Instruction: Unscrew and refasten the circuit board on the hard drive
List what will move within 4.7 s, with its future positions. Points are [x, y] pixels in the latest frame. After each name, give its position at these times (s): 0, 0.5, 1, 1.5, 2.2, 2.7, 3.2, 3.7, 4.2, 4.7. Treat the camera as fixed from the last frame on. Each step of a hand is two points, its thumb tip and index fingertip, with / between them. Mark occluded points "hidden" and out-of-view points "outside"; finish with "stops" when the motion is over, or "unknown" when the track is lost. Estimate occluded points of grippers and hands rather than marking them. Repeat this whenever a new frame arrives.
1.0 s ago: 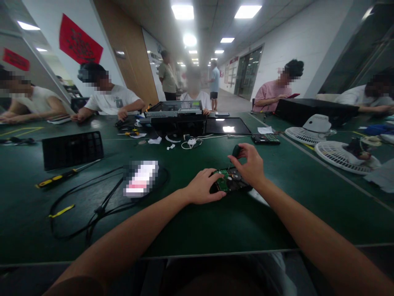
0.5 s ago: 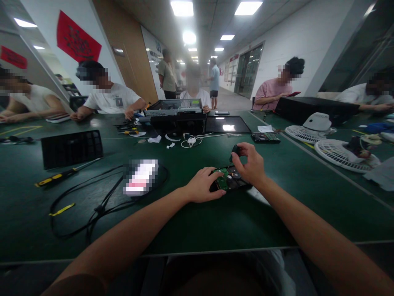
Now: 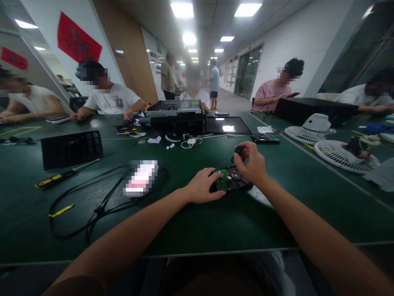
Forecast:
left hand: [224, 193]/[224, 174] [224, 193]/[224, 174] [225, 196]/[224, 174] [223, 191]/[223, 171] [223, 188]/[220, 169] [223, 186]/[219, 170] [223, 184]/[218, 171] [222, 184]/[219, 171] [220, 182]/[218, 170] [219, 180]/[219, 169]

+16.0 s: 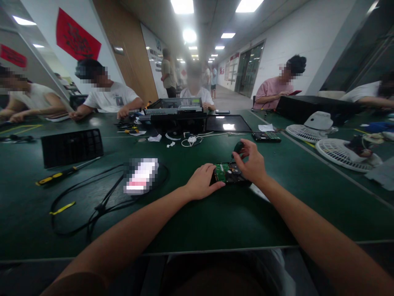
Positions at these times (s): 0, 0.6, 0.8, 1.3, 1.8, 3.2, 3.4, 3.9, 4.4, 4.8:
dark green-handled screwdriver: [237, 150] [239, 149] [241, 148] [240, 149] [240, 148] [247, 145] [247, 144] [267, 146] [261, 171] [260, 177]
left hand: [225, 183]/[218, 167] [225, 183]/[219, 167] [225, 183]/[218, 167] [225, 183]/[218, 167] [225, 183]/[218, 167] [225, 183]/[219, 167] [225, 183]/[218, 167] [225, 183]/[217, 165] [233, 189]/[225, 157] [235, 185]/[236, 157]
right hand: [235, 154]/[241, 140] [238, 151]/[244, 142] [238, 151]/[244, 143] [238, 152]/[242, 142] [239, 153]/[242, 142] [237, 153]/[244, 141] [237, 152]/[245, 142] [260, 146]/[265, 138] [251, 162]/[256, 165] [250, 169]/[253, 169]

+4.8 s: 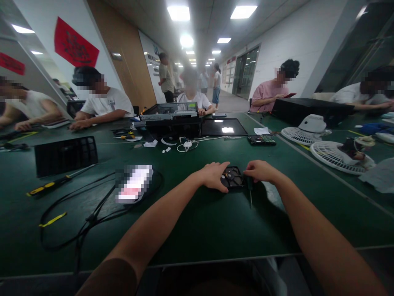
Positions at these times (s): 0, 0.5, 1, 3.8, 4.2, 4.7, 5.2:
black hard drive: [231, 178] [230, 170] [235, 171] [202, 153] [208, 167] [213, 174] [213, 176]
dark green-handled screwdriver: [250, 185] [231, 194] [231, 194] [217, 189] [231, 181] [269, 170] [277, 162]
left hand: [228, 191]/[231, 161] [225, 183]/[230, 148] [222, 182]/[236, 150] [213, 153]/[191, 136] [209, 179]/[204, 150] [210, 187]/[213, 158] [209, 189]/[214, 159]
right hand: [244, 173]/[247, 174] [248, 148]/[233, 169] [243, 153]/[227, 168] [217, 187]/[222, 181] [229, 184]/[224, 179] [262, 177]/[266, 175] [273, 163]/[275, 163]

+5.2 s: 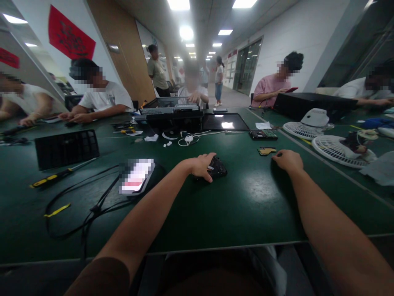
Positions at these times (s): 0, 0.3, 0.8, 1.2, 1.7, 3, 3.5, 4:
black hard drive: [215, 169] [213, 170] [211, 170] [213, 170] [212, 171] [203, 172] stops
green circuit board: [267, 151] [267, 151] [260, 150] [264, 148] hidden [259, 138] [221, 153] [217, 160]
dark green-handled screwdriver: [279, 155] [279, 152] [281, 156] [282, 159] [284, 164] [273, 159] [240, 161] [239, 159]
left hand: [210, 182]/[216, 153] [208, 183]/[217, 156] [209, 183]/[217, 156] [209, 184]/[216, 156] [209, 184]/[217, 157] [220, 162]/[218, 152] [219, 147]/[217, 147] [223, 151]/[221, 149]
right hand: [274, 157]/[276, 157] [272, 151]/[277, 151] [258, 150]/[271, 147] [261, 150]/[269, 152] [263, 152]/[271, 150] [260, 144]/[269, 146] [229, 159]/[232, 157] [227, 161]/[228, 159]

